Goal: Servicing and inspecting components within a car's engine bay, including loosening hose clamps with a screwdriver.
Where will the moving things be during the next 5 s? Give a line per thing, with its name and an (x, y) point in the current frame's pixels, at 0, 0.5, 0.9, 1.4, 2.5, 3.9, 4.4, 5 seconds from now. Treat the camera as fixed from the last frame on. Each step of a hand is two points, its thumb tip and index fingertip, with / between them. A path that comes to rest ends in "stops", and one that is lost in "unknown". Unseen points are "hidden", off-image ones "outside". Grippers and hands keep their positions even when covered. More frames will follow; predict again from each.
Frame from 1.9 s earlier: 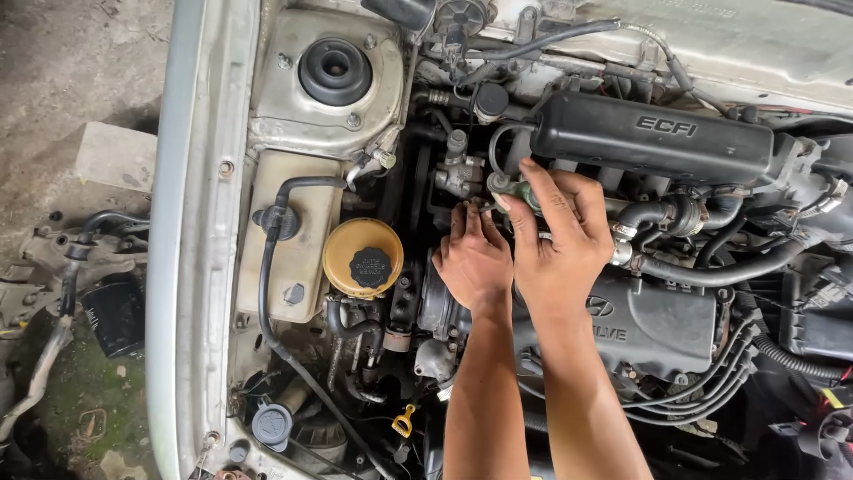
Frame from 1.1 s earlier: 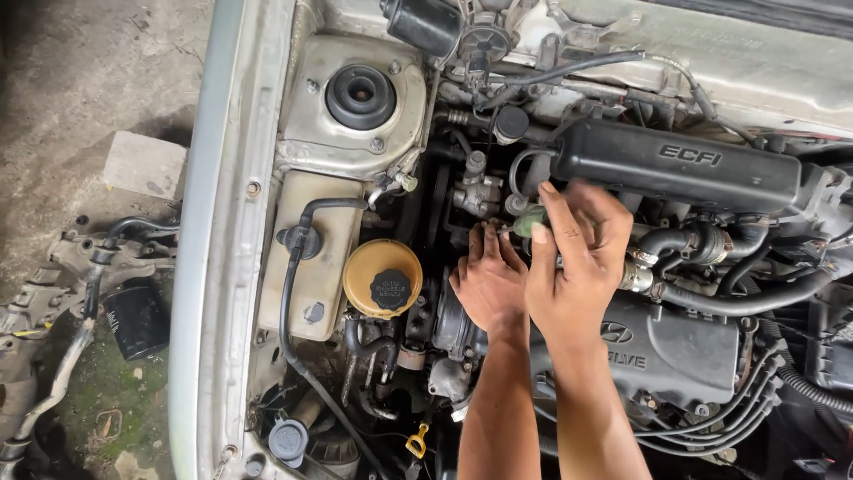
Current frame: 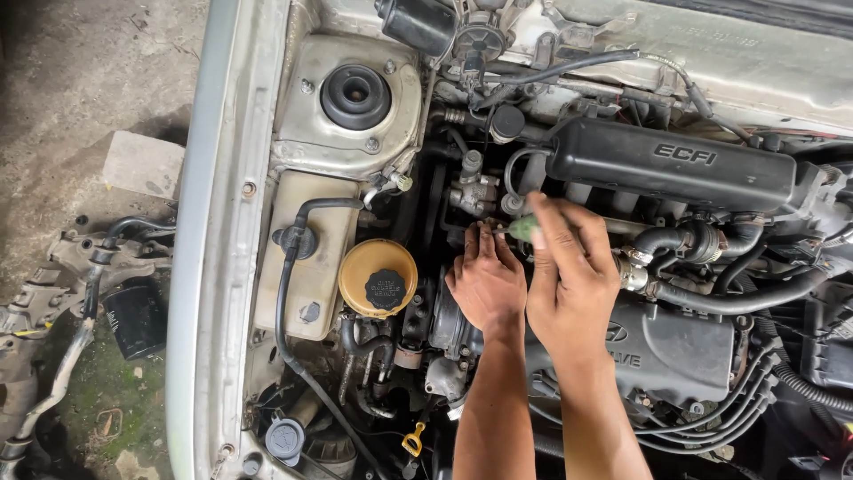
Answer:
green-handled screwdriver: (524, 229) (522, 227) (527, 217) (546, 218) (520, 202) (534, 205) (539, 200) (555, 201)
left hand: (496, 238)/(485, 225) (504, 236)/(486, 226) (503, 237)/(485, 228) (499, 230)/(473, 209) (500, 240)/(489, 222) (501, 237)/(487, 215) stops
right hand: (542, 228)/(531, 197) (513, 226)/(518, 196) (514, 220)/(526, 189) (550, 220)/(567, 200) (533, 196)/(525, 161) (541, 202)/(547, 177) (555, 200)/(545, 167) (547, 200)/(564, 166)

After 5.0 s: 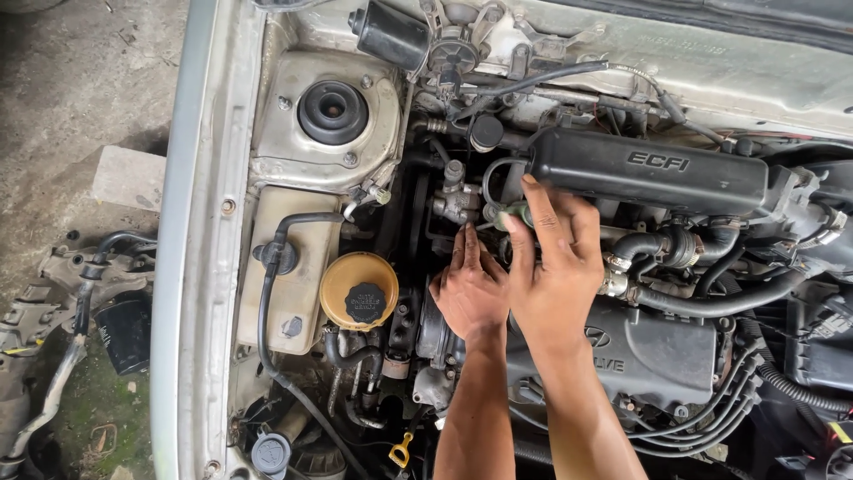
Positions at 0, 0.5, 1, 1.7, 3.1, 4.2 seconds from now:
green-handled screwdriver: (517, 216) (500, 220) (524, 225) (508, 238) (472, 241) (449, 242)
left hand: (482, 252)/(470, 223) (482, 254)/(470, 225) (484, 253)/(471, 225) (479, 254)/(447, 230) (477, 267)/(458, 236) (472, 260)/(446, 235)
right hand: (510, 214)/(524, 182) (512, 218)/(506, 182) (501, 225)/(545, 174) (522, 226)/(541, 224) (483, 203)/(504, 193) (459, 200)/(501, 177)

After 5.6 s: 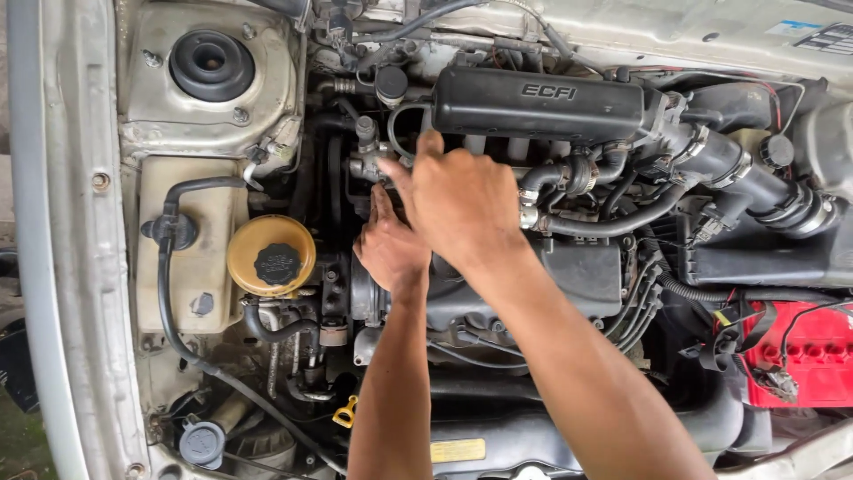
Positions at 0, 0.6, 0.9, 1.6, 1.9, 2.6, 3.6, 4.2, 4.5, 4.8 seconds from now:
green-handled screwdriver: hidden hidden (464, 210) (627, 231) (615, 213) (596, 209) (609, 219) (604, 224) (602, 226) (593, 222)
left hand: (408, 217)/(378, 191) (414, 213)/(383, 179) (413, 216)/(393, 188) (543, 234)/(534, 184) (536, 230)/(545, 188) (534, 230)/(544, 188) (529, 236)/(541, 189) (526, 233)/(538, 186) stops
right hand: (386, 175)/(427, 165) (397, 178)/(438, 180) (455, 217)/(475, 206) (623, 221)/(640, 226) (650, 176)/(657, 172) (573, 213)/(582, 186) (602, 221)/(619, 188) (616, 222)/(607, 187) (622, 225)/(604, 194) (604, 226)/(599, 194)

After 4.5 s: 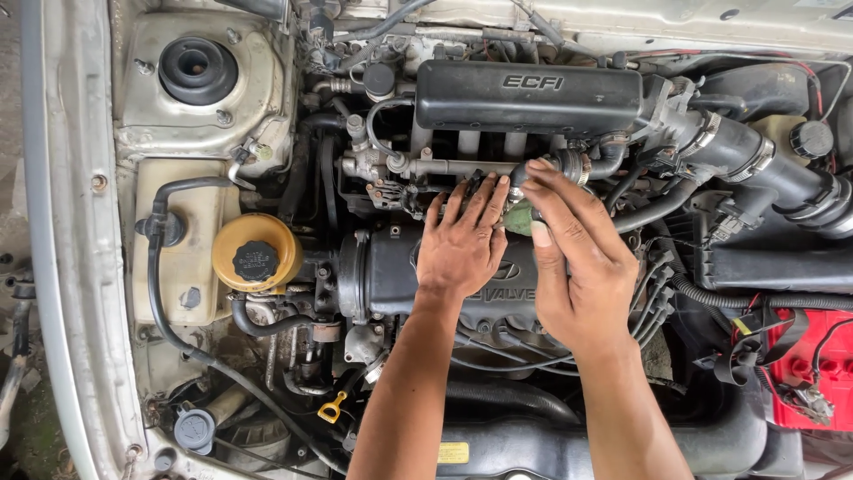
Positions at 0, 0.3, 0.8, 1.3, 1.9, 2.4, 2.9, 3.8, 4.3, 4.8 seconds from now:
green-handled screwdriver: (520, 219) (511, 215) (513, 221) (527, 219) (521, 229) (521, 220) (525, 217) (535, 226) (654, 238) (676, 242)
left hand: (496, 229)/(508, 178) (494, 230)/(506, 177) (494, 229)/(508, 177) (496, 230)/(509, 179) (494, 230)/(509, 177) (496, 232)/(509, 177) (493, 233)/(508, 177) (490, 233)/(509, 179) (514, 250)/(505, 178) (536, 206)/(519, 156)
right hand: (540, 217)/(521, 184) (525, 219)/(515, 184) (525, 230)/(519, 195) (520, 226)/(538, 179) (540, 236)/(528, 202) (533, 227)/(534, 197) (543, 220)/(530, 181) (545, 225)/(551, 190) (686, 243)/(751, 208) (691, 250)/(718, 222)

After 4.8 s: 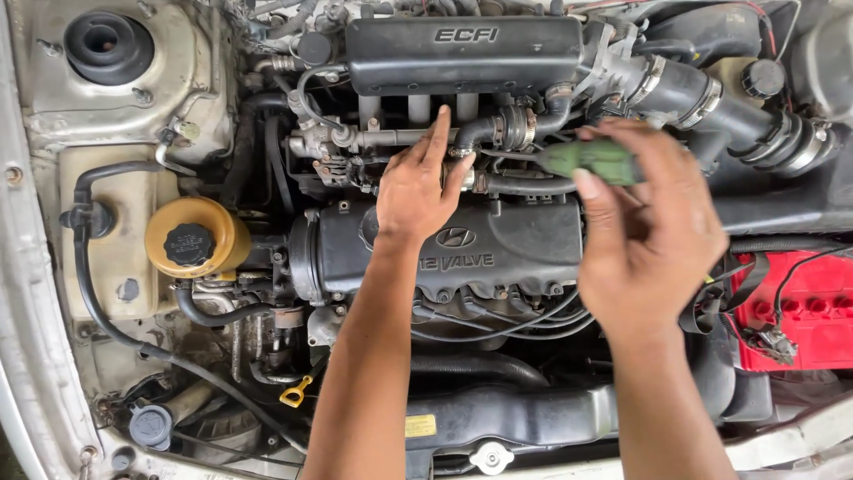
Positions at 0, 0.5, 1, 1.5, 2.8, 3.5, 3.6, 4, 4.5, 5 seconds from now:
green-handled screwdriver: (566, 160) (512, 144) (496, 113) (458, 125) (463, 109) (425, 117) (408, 118) (399, 115) (388, 99) (409, 113)
left hand: (469, 161)/(444, 109) (460, 155)/(457, 119) (457, 150)/(458, 115) (454, 152)/(455, 117) (454, 153)/(455, 117) (447, 151)/(446, 118) (446, 152)/(446, 119) stops
right hand: (581, 166)/(605, 133) (525, 157)/(542, 119) (527, 118)/(539, 62) (463, 137)/(468, 103) (479, 117)/(495, 60) (420, 119)/(447, 75) (430, 127)/(453, 66) (432, 114)/(455, 51) (408, 109)/(426, 47) (407, 105)/(441, 79)

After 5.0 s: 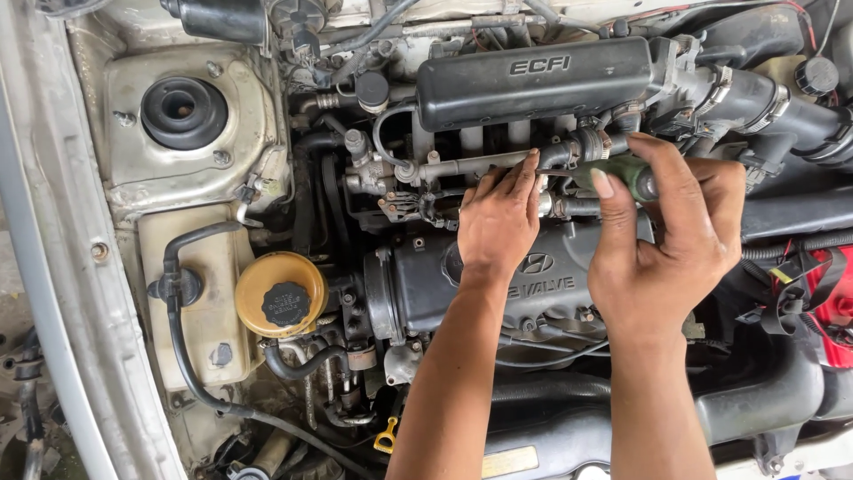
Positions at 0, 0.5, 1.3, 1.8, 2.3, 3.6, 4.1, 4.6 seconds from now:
green-handled screwdriver: (596, 176) (506, 131) (459, 110) hidden hidden hidden hidden hidden
left hand: (537, 187)/(537, 151) (502, 178)/(476, 169) (499, 172)/(453, 138) (483, 177)/(455, 138) (509, 179)/(451, 140) (504, 198)/(451, 144) (524, 180)/(459, 142) (520, 182)/(464, 139)
right hand: (600, 170)/(632, 141) (516, 127)/(536, 94) (477, 102)/(470, 61) (448, 105)/(434, 53) (463, 77)/(482, 43) (408, 59)/(476, 67) (454, 56)/(496, 21) (492, 85)/(509, 60)

